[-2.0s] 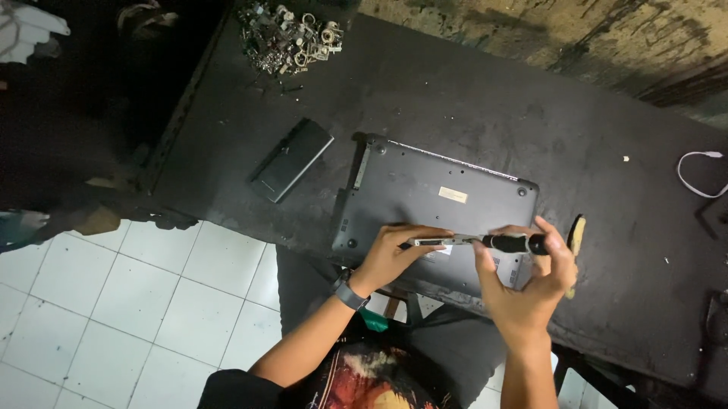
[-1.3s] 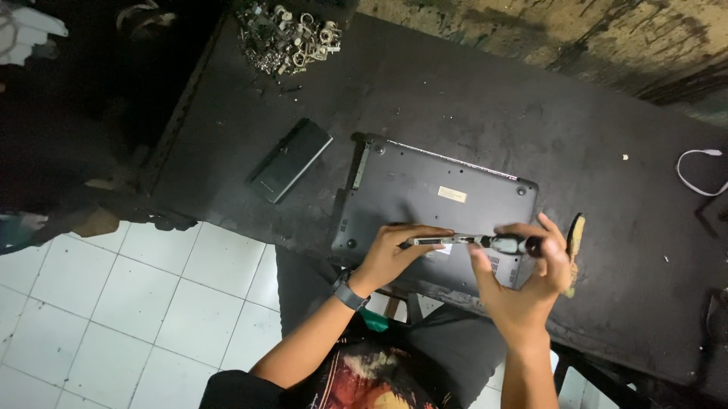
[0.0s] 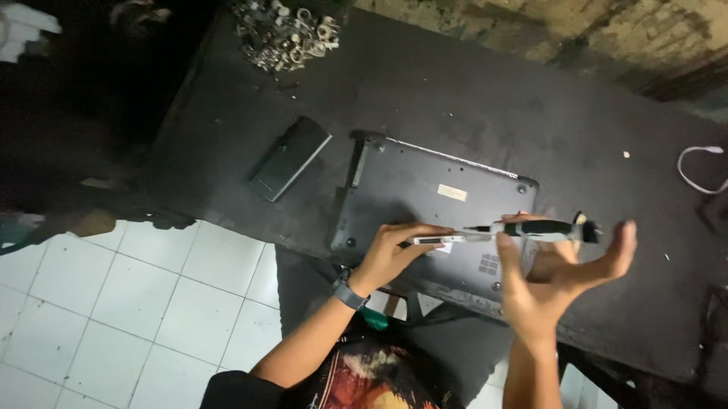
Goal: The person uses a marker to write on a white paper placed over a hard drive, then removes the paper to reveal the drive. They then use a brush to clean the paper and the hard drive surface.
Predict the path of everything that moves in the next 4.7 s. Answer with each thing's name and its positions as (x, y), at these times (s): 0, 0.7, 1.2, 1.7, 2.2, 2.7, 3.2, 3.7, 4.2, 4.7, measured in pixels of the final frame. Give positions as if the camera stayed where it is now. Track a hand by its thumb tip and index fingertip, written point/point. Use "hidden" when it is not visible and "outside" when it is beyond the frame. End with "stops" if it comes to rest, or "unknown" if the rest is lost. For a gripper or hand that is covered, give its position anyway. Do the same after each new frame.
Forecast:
black and silver screwdriver: (537, 231) (496, 143) (482, 141) (468, 142) (473, 143) (498, 152) (703, 243) (652, 290) (595, 256) (576, 246)
left hand: (445, 245)/(455, 228) (438, 243)/(450, 229) (439, 245)/(451, 230) (441, 246)/(452, 230) (436, 243)/(451, 228) (436, 245)/(450, 229) stops
right hand: (509, 210)/(578, 188) (479, 141)/(507, 139) (469, 143)/(485, 126) (471, 151)/(453, 127) (472, 153)/(462, 120) (509, 145)/(494, 130) (722, 225)/(713, 183) (611, 285)/(580, 259) (557, 272)/(645, 234) (545, 263)/(635, 228)

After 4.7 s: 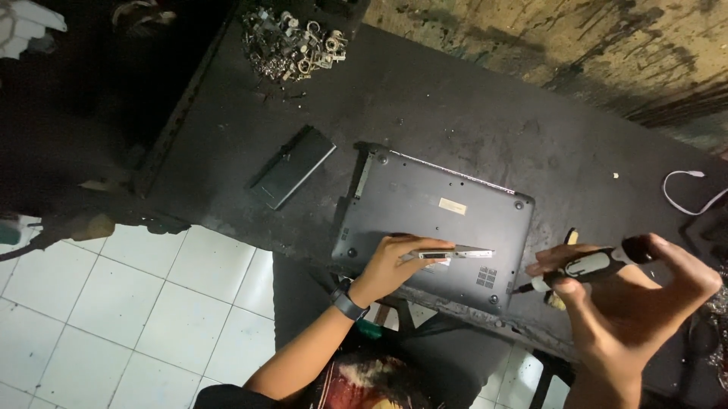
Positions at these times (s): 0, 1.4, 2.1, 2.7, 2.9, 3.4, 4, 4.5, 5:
black and silver screwdriver: (586, 267) (497, 255) (500, 252) (496, 253) (497, 255) (495, 255) (492, 257) (491, 255) (506, 241)
right hand: (555, 282)/(643, 251) (472, 261)/(527, 243) (473, 263)/(536, 241) (466, 263)/(526, 250) (474, 262)/(529, 251) (471, 261)/(526, 251) (463, 262)/(522, 251) (466, 259)/(516, 248) (484, 257)/(548, 235)

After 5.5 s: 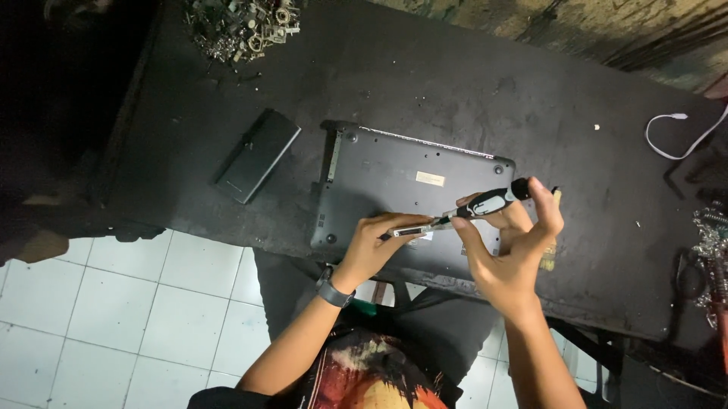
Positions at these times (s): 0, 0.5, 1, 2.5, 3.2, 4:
black and silver screwdriver: (485, 204) (488, 203) (493, 154) (471, 144) (483, 140) (475, 112)
slim optical drive: (423, 228) (423, 228) (430, 228) (437, 248) (437, 245) (427, 238)
left hand: (422, 230)/(431, 217) (423, 231)/(431, 217) (419, 232)/(429, 219) (399, 239)/(429, 238) (394, 243)/(442, 234) (415, 235)/(426, 227)
right hand: (462, 221)/(535, 188) (463, 215)/(550, 182) (474, 163)/(540, 121) (452, 159)/(499, 125) (464, 146)/(523, 127) (451, 111)/(486, 108)

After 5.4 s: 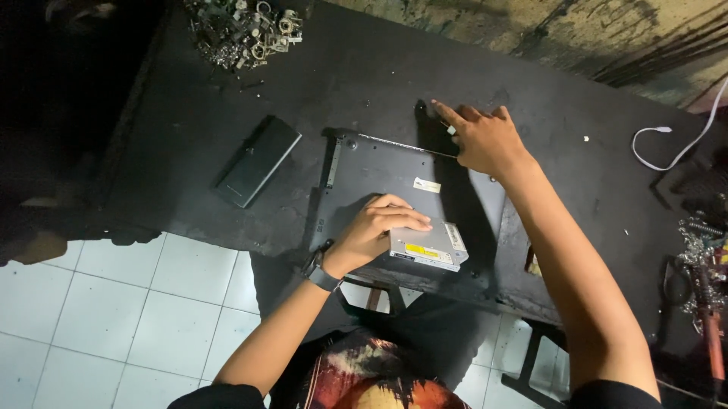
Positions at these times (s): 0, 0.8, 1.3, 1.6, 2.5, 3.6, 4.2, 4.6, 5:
black and silver screwdriver: (452, 131) (526, 207) (510, 214) (512, 231) stops
slim optical drive: (427, 243) (409, 214) (408, 208) (412, 207) (428, 215) (428, 216) (423, 212) (418, 210) (418, 201)
thin silver drive cover plate: hidden hidden (411, 213) (415, 210) (432, 215) (432, 217) (426, 213) stops
left hand: (411, 236)/(425, 232) (408, 221)/(404, 215) (412, 221)/(409, 214) (415, 220)/(406, 208) (414, 215)/(406, 211) (422, 220)/(411, 207) (422, 220)/(412, 198) (388, 200)/(394, 205) (387, 196)/(392, 203)
right hand: (458, 142)/(438, 104) (520, 210)/(547, 184) (508, 218)/(524, 204) (483, 222)/(482, 210) (451, 218)/(444, 211) (453, 218)/(484, 198) (432, 199)/(449, 180) (432, 202)/(448, 184) (432, 206)/(449, 190)

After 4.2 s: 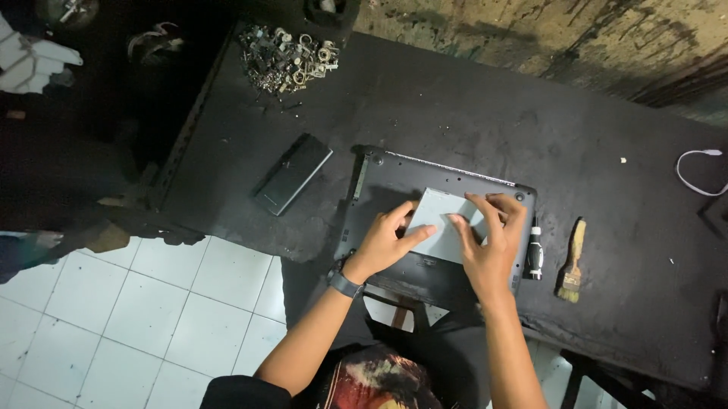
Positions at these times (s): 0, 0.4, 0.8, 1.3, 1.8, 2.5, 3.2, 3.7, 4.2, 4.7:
slim optical drive: (444, 226) (440, 225) (440, 216) (443, 213) (442, 221) (442, 221) (425, 246) (433, 244) (436, 238) (436, 237)
thin silver drive cover plate: (445, 226) (440, 225) (441, 230) (457, 248) (633, 159) (592, 155) stops
left hand: (441, 232)/(433, 212) (410, 213)/(418, 220) (409, 210)/(415, 217) (416, 211)/(413, 220) (414, 207)/(405, 223) (413, 209)/(409, 223) (402, 247)/(391, 242) (419, 248)/(394, 222) (421, 267)/(400, 222) (375, 286)/(378, 283)
right hand: (452, 213)/(469, 195) (452, 216)/(467, 198) (452, 220)/(468, 204) (473, 245)/(482, 238) (658, 179)/(667, 197) (630, 184)/(657, 173) outside unknown

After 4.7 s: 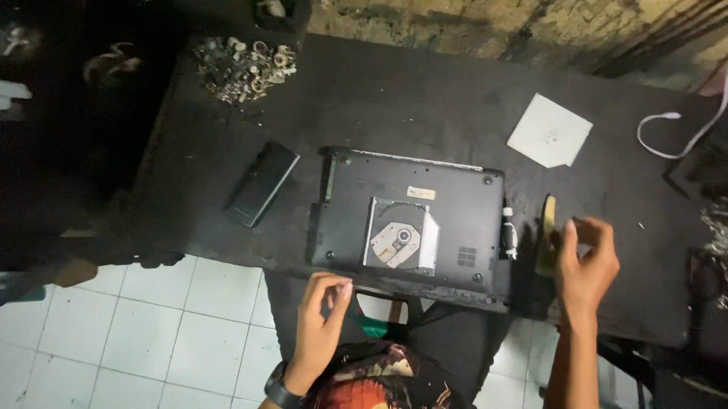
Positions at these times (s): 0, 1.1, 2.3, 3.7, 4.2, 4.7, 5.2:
thin silver drive cover plate: (549, 132) (554, 129) (428, 257) (426, 268) (405, 246) (392, 224) (417, 262)
wooden-handled paintbrush: (547, 235) (524, 320) (529, 328) (515, 241) (527, 253) (506, 285) (517, 257)
left hand: (347, 290)/(351, 287) (535, 169)/(551, 102) (417, 281)/(412, 244) (406, 285)/(413, 274) (387, 270)/(390, 241) (377, 259)/(375, 227) (401, 285)/(409, 262)
right hand: (572, 226)/(579, 222) (530, 326)/(514, 331) (511, 323)/(510, 317) (494, 228)/(514, 233) (502, 241)/(520, 248) (483, 280)/(503, 280) (494, 245)/(511, 246)

